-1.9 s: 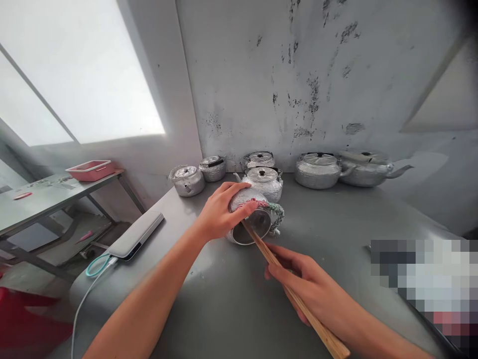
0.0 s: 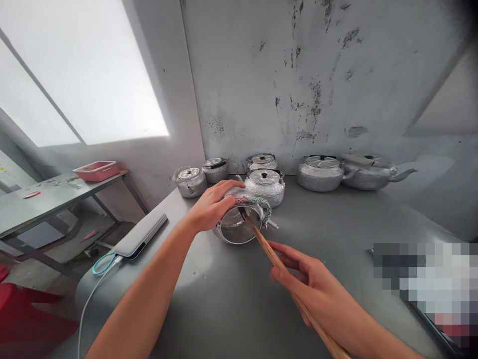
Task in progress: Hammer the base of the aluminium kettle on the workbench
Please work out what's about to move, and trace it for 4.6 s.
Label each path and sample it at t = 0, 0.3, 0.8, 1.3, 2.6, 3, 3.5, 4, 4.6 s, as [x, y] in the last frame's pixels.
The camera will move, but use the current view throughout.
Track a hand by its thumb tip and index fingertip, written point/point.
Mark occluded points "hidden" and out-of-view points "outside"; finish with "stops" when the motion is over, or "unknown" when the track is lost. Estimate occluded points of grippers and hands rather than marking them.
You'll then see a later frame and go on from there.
open aluminium kettle with wrapped handle: [240, 217] [244, 222] [253, 220] stops
wooden-handled hammer: [280, 269] [285, 278] [289, 277] [286, 274] [288, 270] [290, 270] [290, 264] [286, 271] [283, 272]
left hand: [235, 196]/[246, 191] [263, 210]/[253, 201] [275, 225]/[276, 198] [285, 220]/[276, 198] [286, 214]/[276, 196] [286, 214]/[276, 196] [284, 210]/[274, 194] [288, 214]/[276, 195] [285, 214]/[275, 196]
right hand: [270, 262]/[265, 244] [270, 264]/[261, 248] [274, 258]/[265, 246] [272, 256]/[266, 246] [272, 252]/[265, 249] [276, 246]/[269, 253] [281, 245]/[275, 247] [272, 251]/[267, 251] [270, 254]/[263, 254]

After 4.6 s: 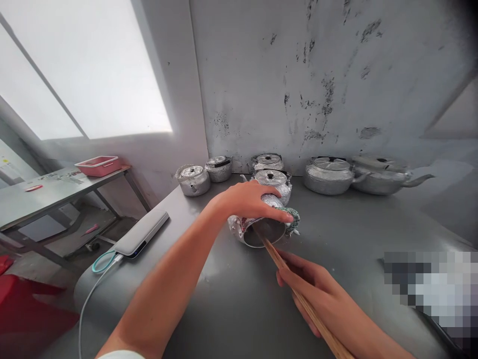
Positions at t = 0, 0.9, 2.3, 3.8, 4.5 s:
open aluminium kettle with wrapped handle: [260, 221] [262, 222] [260, 225] [260, 226] [243, 211]
wooden-handled hammer: [292, 281] [296, 281] [291, 287] [292, 288] [305, 266]
left hand: [296, 220]/[284, 198] [297, 218]/[284, 198] [296, 237]/[282, 204] [299, 233]/[285, 202] [265, 196]/[263, 187]
right hand: [278, 261]/[270, 260] [280, 258]/[279, 274] [277, 270]/[269, 274] [280, 274]/[281, 292] [324, 288]/[299, 261]

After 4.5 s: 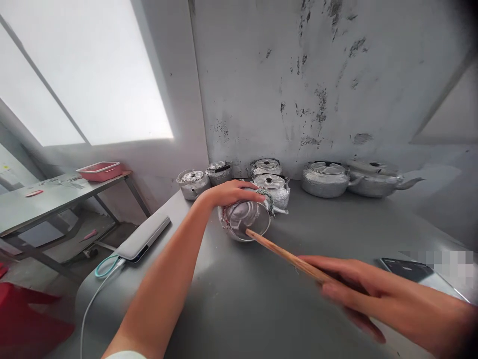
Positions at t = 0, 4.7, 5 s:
open aluminium kettle with wrapped handle: [243, 214] [233, 229] [234, 224]
left hand: [264, 199]/[261, 191] [255, 213]/[251, 206] [255, 213]/[251, 196]
right hand: [321, 287]/[298, 262] [331, 287]/[339, 301] [329, 283]/[339, 303]

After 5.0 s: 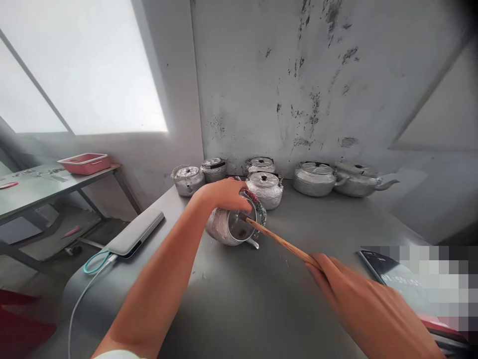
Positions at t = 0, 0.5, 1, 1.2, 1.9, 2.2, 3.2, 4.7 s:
open aluminium kettle with wrapped handle: [231, 219] [231, 218] [241, 222] [239, 220] [241, 220] stops
wooden-handled hammer: [299, 254] [290, 263] [278, 264] [269, 261] [262, 262] stops
left hand: [251, 209]/[247, 193] [245, 208]/[245, 189] [268, 218]/[256, 198] [268, 216]/[258, 198] [272, 209]/[262, 198] [275, 215]/[264, 200] [273, 214]/[264, 199] [271, 213]/[264, 200]
right hand: [318, 272]/[325, 290] [316, 294]/[309, 293] [292, 307]/[284, 299] [293, 310]/[275, 298] [257, 255]/[254, 270] stops

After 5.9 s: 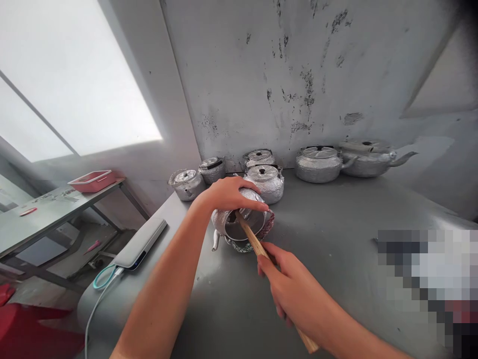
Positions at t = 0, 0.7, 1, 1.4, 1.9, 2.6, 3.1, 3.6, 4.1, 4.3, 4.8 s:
left hand: [269, 208]/[261, 195] [265, 206]/[260, 194] [267, 206]/[259, 193] [267, 209]/[261, 194] [270, 209]/[261, 194] [262, 208]/[255, 198] [266, 218]/[253, 200] [265, 211]/[257, 196] stops
right hand: [260, 256]/[261, 272] [257, 257]/[253, 274] [256, 259]/[253, 276] [256, 260]/[254, 277] [262, 256]/[260, 273] [262, 259]/[260, 279] [262, 259]/[265, 281] [254, 254]/[258, 275] stops

